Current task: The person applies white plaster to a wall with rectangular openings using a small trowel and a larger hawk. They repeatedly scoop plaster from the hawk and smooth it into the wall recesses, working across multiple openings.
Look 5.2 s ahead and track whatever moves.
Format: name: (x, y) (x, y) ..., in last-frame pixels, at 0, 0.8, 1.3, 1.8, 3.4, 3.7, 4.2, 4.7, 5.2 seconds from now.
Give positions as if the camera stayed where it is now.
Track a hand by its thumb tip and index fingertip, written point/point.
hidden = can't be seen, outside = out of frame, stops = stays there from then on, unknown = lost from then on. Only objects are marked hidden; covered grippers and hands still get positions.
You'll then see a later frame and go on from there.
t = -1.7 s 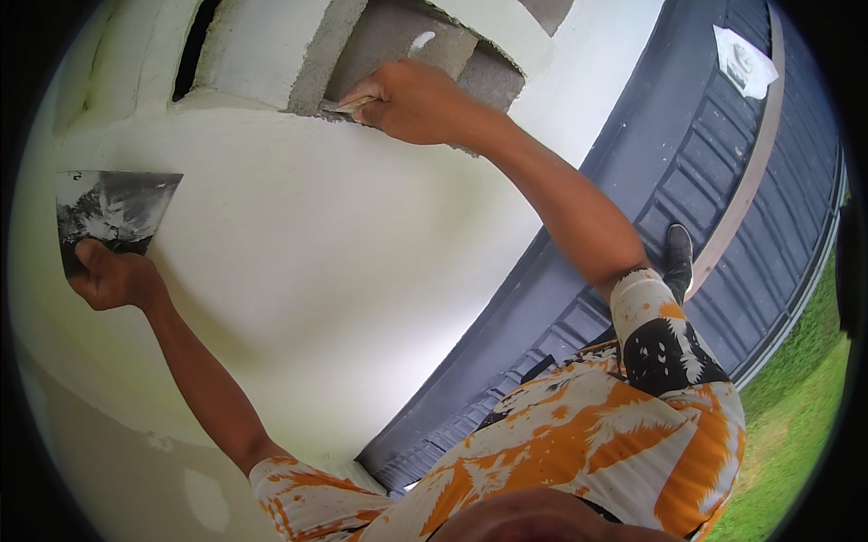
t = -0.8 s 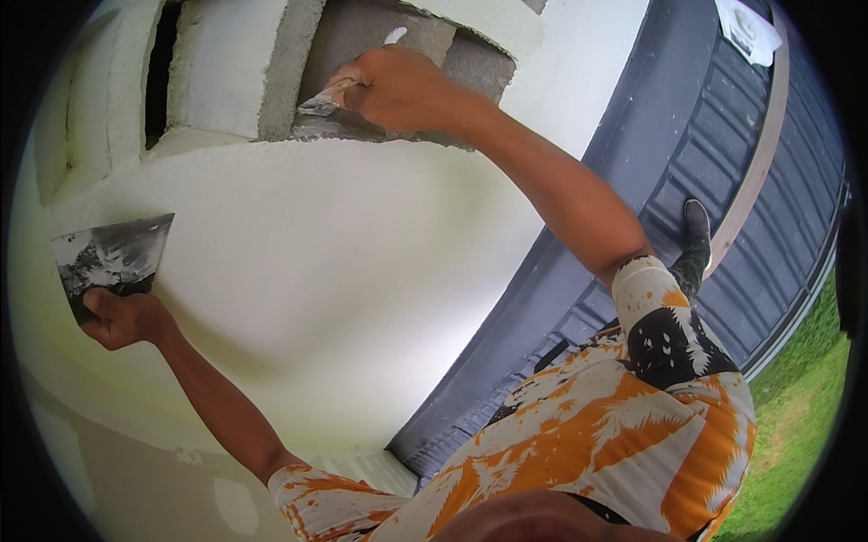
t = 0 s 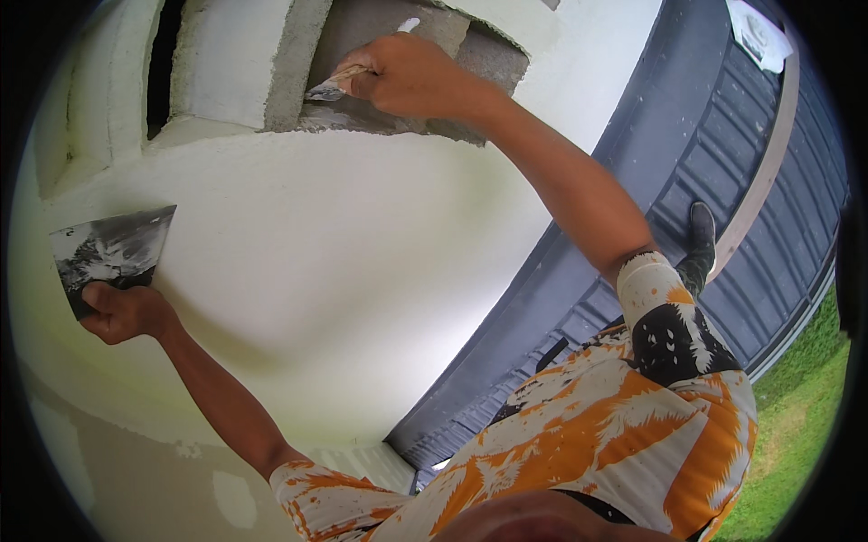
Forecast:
large plaster-smeared metal hawk: (111, 253) (123, 245) (124, 228) (125, 225) (144, 257) (137, 274) (139, 284) (575, 55) (762, 43)
small narrow metal trowel: (330, 88) (373, 128) (352, 120) (361, 121) (766, 298) (790, 169) (793, 187) (781, 92) (746, 8)
left hand: (82, 295)/(89, 289) (93, 280)/(100, 277) (101, 268)/(96, 260) (104, 261)/(97, 255) (127, 277)/(134, 274) (130, 269)/(137, 264) (133, 297)/(137, 287) (547, 49)/(569, 46) (729, 17)/(746, 29)
right hand: (354, 91)/(338, 93) (406, 128)/(381, 121) (395, 128)/(371, 120) (401, 124)/(379, 118) (766, 301)/(770, 295) (798, 188)/(791, 178) (797, 199)/(792, 190) (796, 109)/(790, 110) (755, 23)/(750, 21)

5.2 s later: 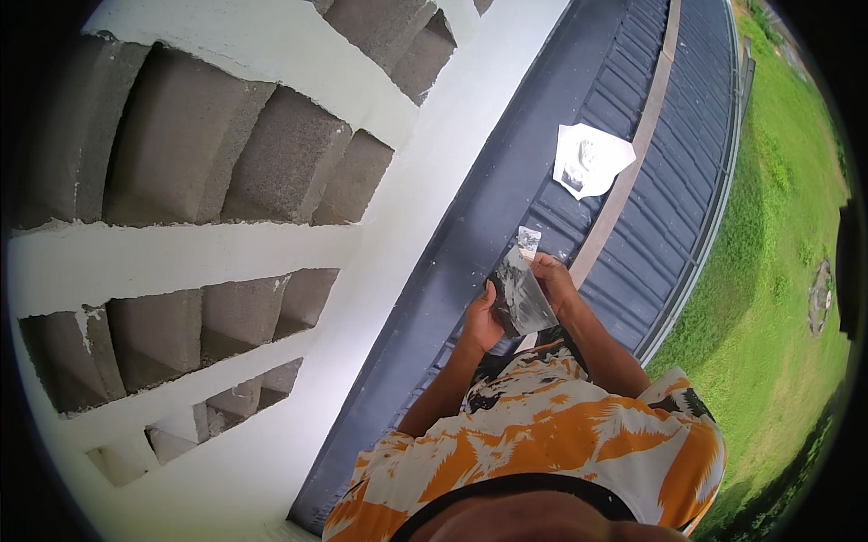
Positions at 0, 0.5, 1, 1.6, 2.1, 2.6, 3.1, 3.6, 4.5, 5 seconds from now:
large plaster-smeared metal hawk: (519, 295) (538, 270) (488, 271) (482, 250) (495, 254) (515, 249) stops
small narrow metal trowel: (528, 244) (539, 223) (491, 238) (489, 229) (493, 235) (508, 230) stops
white plaster mixing board: (590, 160) (590, 160) (590, 160) (593, 161) (573, 199) (566, 204) (566, 203) (559, 209) stops
wide metal scraper with dark grip: (572, 180) (572, 180) (572, 180) (572, 180) (572, 180) (572, 180) (572, 180) (541, 211) (549, 212) (566, 232)
left hand: (486, 281)/(510, 276) (513, 251)/(528, 251) (473, 262)/(480, 261) (472, 242)/(479, 238) (482, 247)/(489, 243) (502, 243)/(509, 239) stops
right hand: (529, 262)/(524, 261) (544, 245)/(534, 244) (589, 205)/(587, 207) (580, 192)/(581, 190) (557, 230)/(555, 228) (551, 225)/(556, 222) (556, 232)/(557, 231) (543, 233)/(542, 229) (550, 218)/(545, 208) (570, 233)/(573, 237)

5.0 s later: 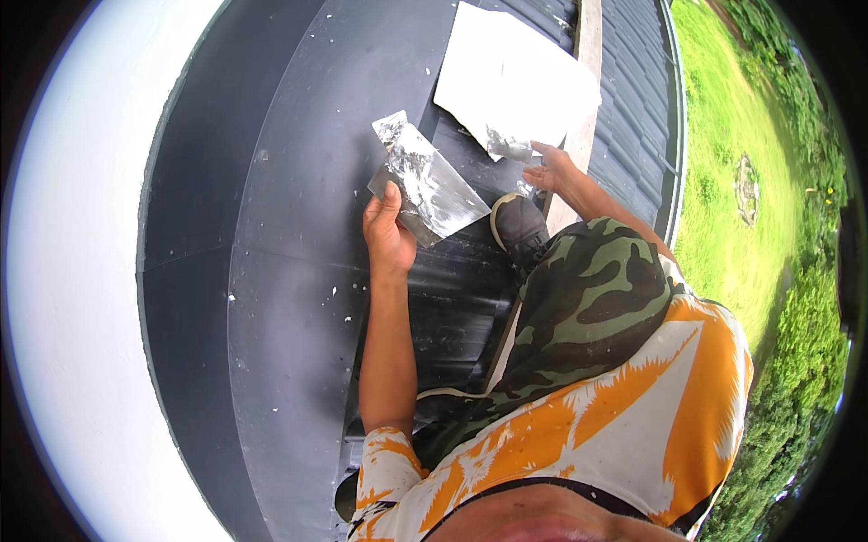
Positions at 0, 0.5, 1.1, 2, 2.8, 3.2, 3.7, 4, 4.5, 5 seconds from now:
large plaster-smeared metal hawk: (426, 187) (469, 138) (456, 155) (453, 167) (416, 134) (424, 139) (403, 152) (408, 157) (415, 149) (436, 147)
small narrow metal trowel: (391, 129) (462, 89) (461, 96) (458, 110) stops
wide metal scraper with dark grip: (511, 145) (556, 136) (518, 105) (534, 104) (498, 125) (495, 126) (513, 96) (511, 77) (532, 92) (487, 126)
left hand: (388, 183)/(401, 169) (450, 117)/(457, 113) (422, 149)/(426, 139) (420, 158)/(426, 149) (383, 124)/(389, 113) (384, 140)/(396, 129) (361, 151)/(374, 134) (366, 157)/(376, 140) (382, 146)/(393, 131) (404, 142)/(415, 127)
right hand: (528, 141)/(531, 150) (567, 131)/(568, 134) (536, 109)/(528, 99) (542, 108)/(535, 98) (528, 134)/(503, 110) (524, 134)/(499, 116) (529, 104)/(527, 98) (525, 89)/(525, 82) (536, 102)/(532, 100) (514, 147)/(472, 128)

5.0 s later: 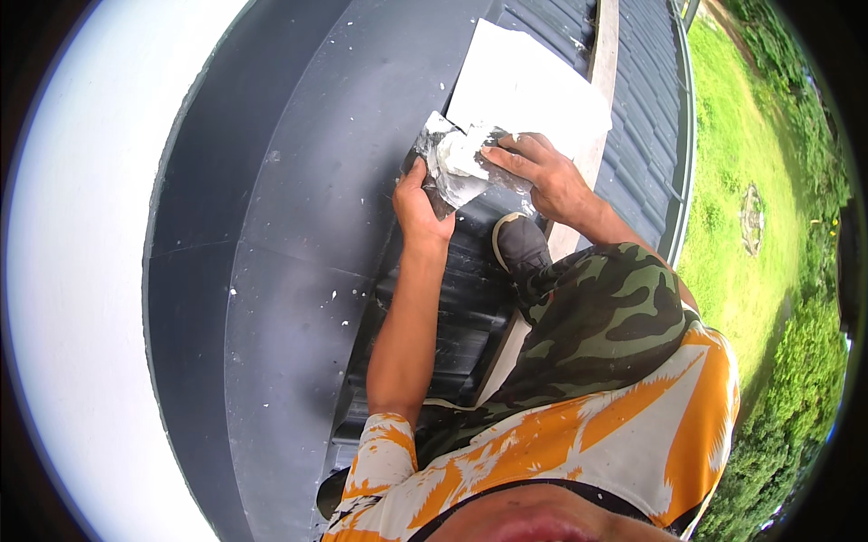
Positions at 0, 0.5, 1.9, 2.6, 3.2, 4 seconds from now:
large plaster-smeared metal hawk: (449, 164) (403, 151) (312, 244) outside outside hidden
small narrow metal trowel: (474, 135) (474, 135) (518, 90) hidden hidden hidden
wide metal scraper with dark grip: (500, 154) (534, 141) (614, 41) (614, 41) hidden hidden
left hand: (418, 156)/(430, 142) (361, 149)/(367, 128) (270, 235)/(285, 206) outside unknown
right hand: (525, 171)/(486, 150) (548, 143)/(535, 139) (481, 110)/(499, 112) unknown

